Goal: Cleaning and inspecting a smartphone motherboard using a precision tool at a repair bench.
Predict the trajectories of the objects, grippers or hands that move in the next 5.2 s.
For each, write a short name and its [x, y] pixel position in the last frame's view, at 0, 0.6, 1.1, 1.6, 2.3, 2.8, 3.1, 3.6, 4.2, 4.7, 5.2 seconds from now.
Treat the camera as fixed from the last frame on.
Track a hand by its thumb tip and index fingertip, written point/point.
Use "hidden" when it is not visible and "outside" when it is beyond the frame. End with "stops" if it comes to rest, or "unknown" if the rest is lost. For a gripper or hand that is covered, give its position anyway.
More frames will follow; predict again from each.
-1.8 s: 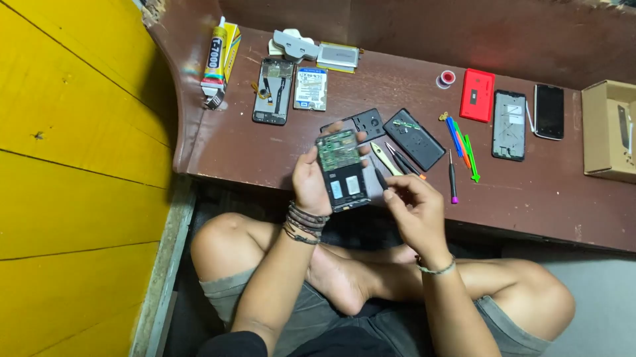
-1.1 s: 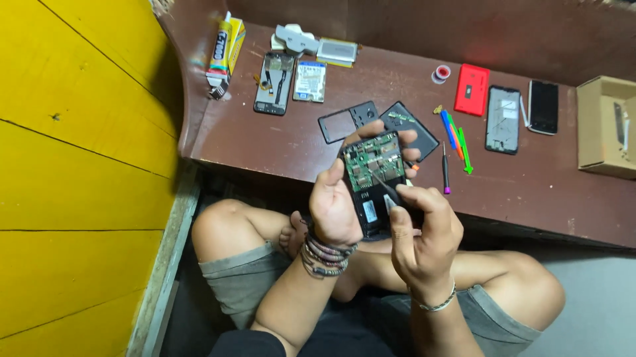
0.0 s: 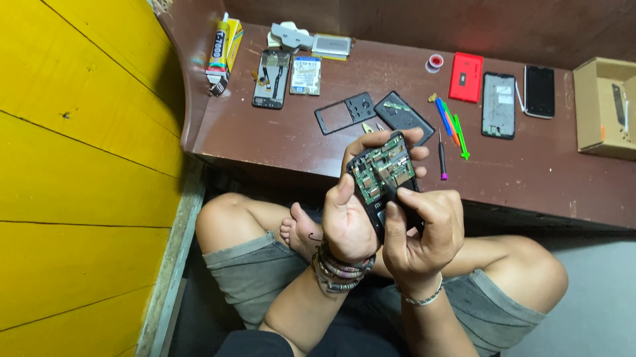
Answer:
opened smartphone with green motherboard: [388, 185] [380, 188] [382, 195] [382, 201] [387, 201] [385, 197] [386, 197] [385, 196] [379, 202] [369, 217] [369, 221]
black-handled precision tool: [391, 189] [387, 193] [394, 196] [413, 207] [406, 204] [401, 196] [401, 196] [402, 194] [420, 195] [418, 181] [413, 184]
left hand: [352, 177]/[387, 136] [351, 182]/[385, 138] [355, 187]/[390, 144] [347, 176]/[390, 140] [353, 178]/[396, 140] [353, 175]/[394, 138] [355, 175]/[395, 139] [355, 173]/[395, 139] [350, 172]/[396, 141] [351, 178]/[401, 155] [351, 183]/[402, 159]
right hand: [390, 202]/[402, 194] [390, 203]/[400, 193] [397, 209]/[406, 195] [405, 218]/[413, 202] [403, 210]/[409, 197] [398, 201]/[405, 191] [398, 199]/[404, 193] [398, 201]/[407, 187] [418, 206]/[428, 196] [433, 200]/[429, 182] [428, 190]/[424, 183]

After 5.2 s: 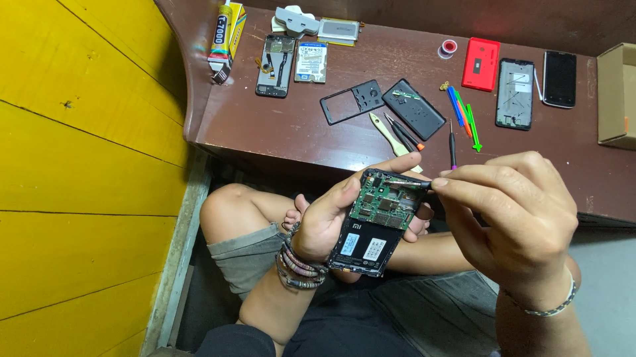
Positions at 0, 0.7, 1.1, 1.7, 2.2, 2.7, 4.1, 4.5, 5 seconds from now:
opened smartphone with green motherboard: [377, 223] [380, 221] [378, 220] [377, 226] [376, 227] [377, 227] [376, 230] [376, 228] [368, 197]
black-handled precision tool: [425, 184] [426, 182] [428, 182] [432, 185] [431, 182] [429, 183] [430, 177] [442, 167] [400, 156]
left hand: [358, 183]/[414, 157] [364, 180]/[419, 156] [361, 176]/[416, 153] [366, 179]/[420, 166] [368, 179]/[420, 169] [371, 184]/[422, 173] [371, 184]/[421, 174] [368, 180]/[421, 167] [355, 163]/[376, 140]
right hand: [441, 191]/[438, 185] [445, 198]/[441, 177] [445, 196]/[445, 178] [453, 196]/[448, 183] [456, 198]/[448, 177] [453, 196]/[443, 178] [462, 183]/[445, 173] [453, 177]/[448, 166] [370, 163]/[373, 148]

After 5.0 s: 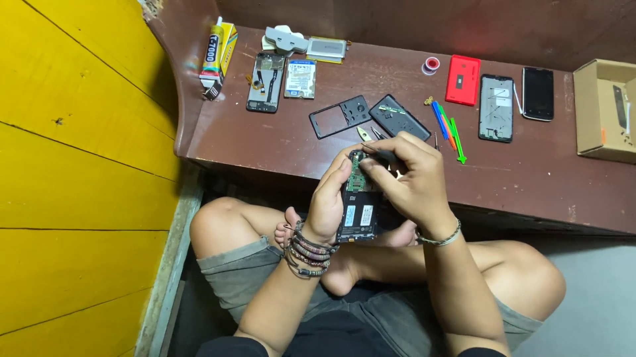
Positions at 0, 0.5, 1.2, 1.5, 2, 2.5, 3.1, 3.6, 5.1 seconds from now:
opened smartphone with green motherboard: [362, 196] [376, 188] [386, 199] [387, 207] [384, 200] [379, 196] [362, 177] [365, 174] [366, 198]
black-handled precision tool: [390, 157] [419, 137] [444, 146] [444, 156] [423, 146] [425, 167] [390, 176] [386, 171] [384, 174]
left hand: [348, 165]/[368, 142] [365, 155]/[386, 146] [367, 159]/[401, 136] [372, 168]/[399, 157] [364, 173]/[378, 161] [362, 182]/[366, 157] [349, 177]/[346, 152] [351, 177]/[350, 153] [361, 177]/[364, 124]
right hand: [362, 164]/[364, 150] [391, 149]/[396, 150] [445, 164]/[444, 136] [437, 171]/[438, 148] [416, 157]/[411, 150] [423, 171]/[417, 155] [389, 181]/[394, 163] [388, 174]/[393, 163] [389, 158]/[384, 157]

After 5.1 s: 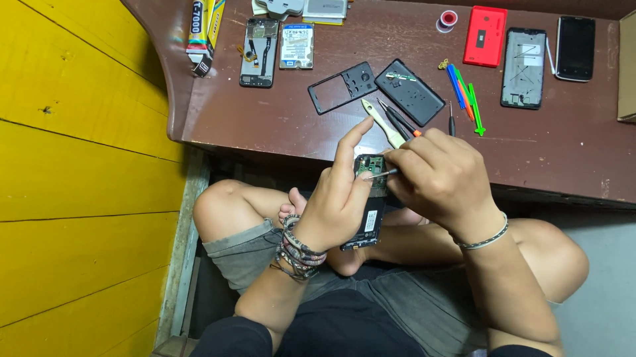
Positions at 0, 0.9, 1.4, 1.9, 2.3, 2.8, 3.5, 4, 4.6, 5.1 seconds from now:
black-handled precision tool: [392, 172] [429, 142] [428, 161] [428, 175] [437, 172] [445, 188] [448, 192] [449, 187] [446, 171] [451, 165]
left hand: [365, 176]/[367, 116] [356, 171]/[363, 111] [355, 159]/[372, 125] [350, 154]/[391, 155] [353, 155]/[396, 155] [353, 169]/[401, 160] [358, 162]/[407, 155] [362, 161]/[407, 149] stops
right hand: [397, 153]/[392, 153] [402, 156]/[396, 143] [395, 160]/[399, 146] [400, 155]/[400, 150] [406, 157]/[407, 152] [409, 179]/[412, 172] [417, 182]/[418, 167] [421, 178]/[422, 163] [418, 171]/[420, 157] [423, 172]/[420, 157]

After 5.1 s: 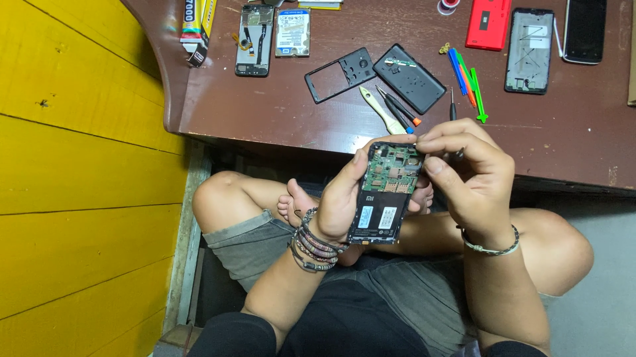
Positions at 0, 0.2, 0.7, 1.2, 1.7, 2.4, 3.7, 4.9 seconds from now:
opened smartphone with green motherboard: [385, 193] [385, 195] [384, 196] [383, 196] [383, 195] [384, 192] [379, 186] [377, 177]
black-handled precision tool: [456, 156] [459, 158] [459, 160] [458, 161] [457, 160] [451, 155] [419, 183] [421, 193]
left hand: [366, 149]/[409, 136] [359, 142]/[414, 136] [359, 142]/[414, 137] [360, 142]/[414, 138] [360, 141]/[414, 139] [359, 137]/[412, 135] [361, 154]/[390, 123] [342, 130]/[393, 113]
right hand: [427, 163]/[423, 148] [435, 166]/[423, 152] [435, 165]/[424, 153] [432, 169]/[423, 154] [432, 168]/[423, 153] [426, 161]/[418, 145] [387, 178]/[394, 154] [394, 174]/[396, 156]

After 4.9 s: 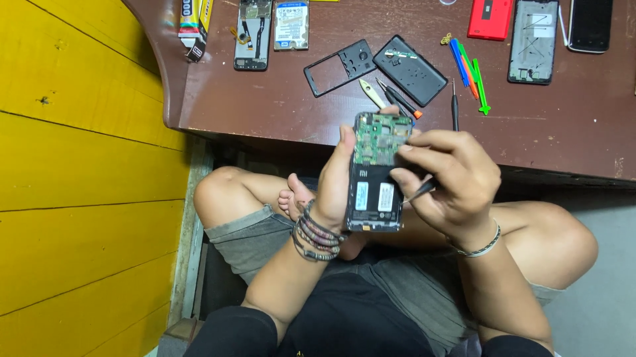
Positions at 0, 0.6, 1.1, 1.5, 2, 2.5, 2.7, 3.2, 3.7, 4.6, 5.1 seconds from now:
opened smartphone with green motherboard: [379, 173] [350, 136] [350, 141] [350, 142] [349, 143] [328, 136] [308, 135] [301, 137] [303, 139] [298, 138] [296, 138]
black-handled precision tool: [424, 188] [421, 204] [385, 220] [386, 219] [397, 209] [396, 193] [358, 194] [348, 191] [351, 192] [346, 190] [346, 189]
left hand: [343, 124]/[396, 107] [307, 102]/[349, 69] [309, 110]/[348, 76] [310, 109]/[346, 74] [309, 106]/[348, 82] [280, 113]/[310, 73] [256, 133]/[275, 81] [248, 138]/[264, 84] [249, 140]/[265, 85] [242, 139]/[258, 85] [242, 140]/[256, 86]
right hand: [396, 169]/[398, 150] [393, 187]/[397, 167] [365, 195]/[365, 186] [364, 194]/[367, 188] [375, 190]/[372, 179] [391, 199]/[387, 185] [372, 209]/[362, 185] [367, 210]/[354, 192] [372, 213]/[357, 193] [359, 207]/[352, 191] [359, 206]/[353, 191]

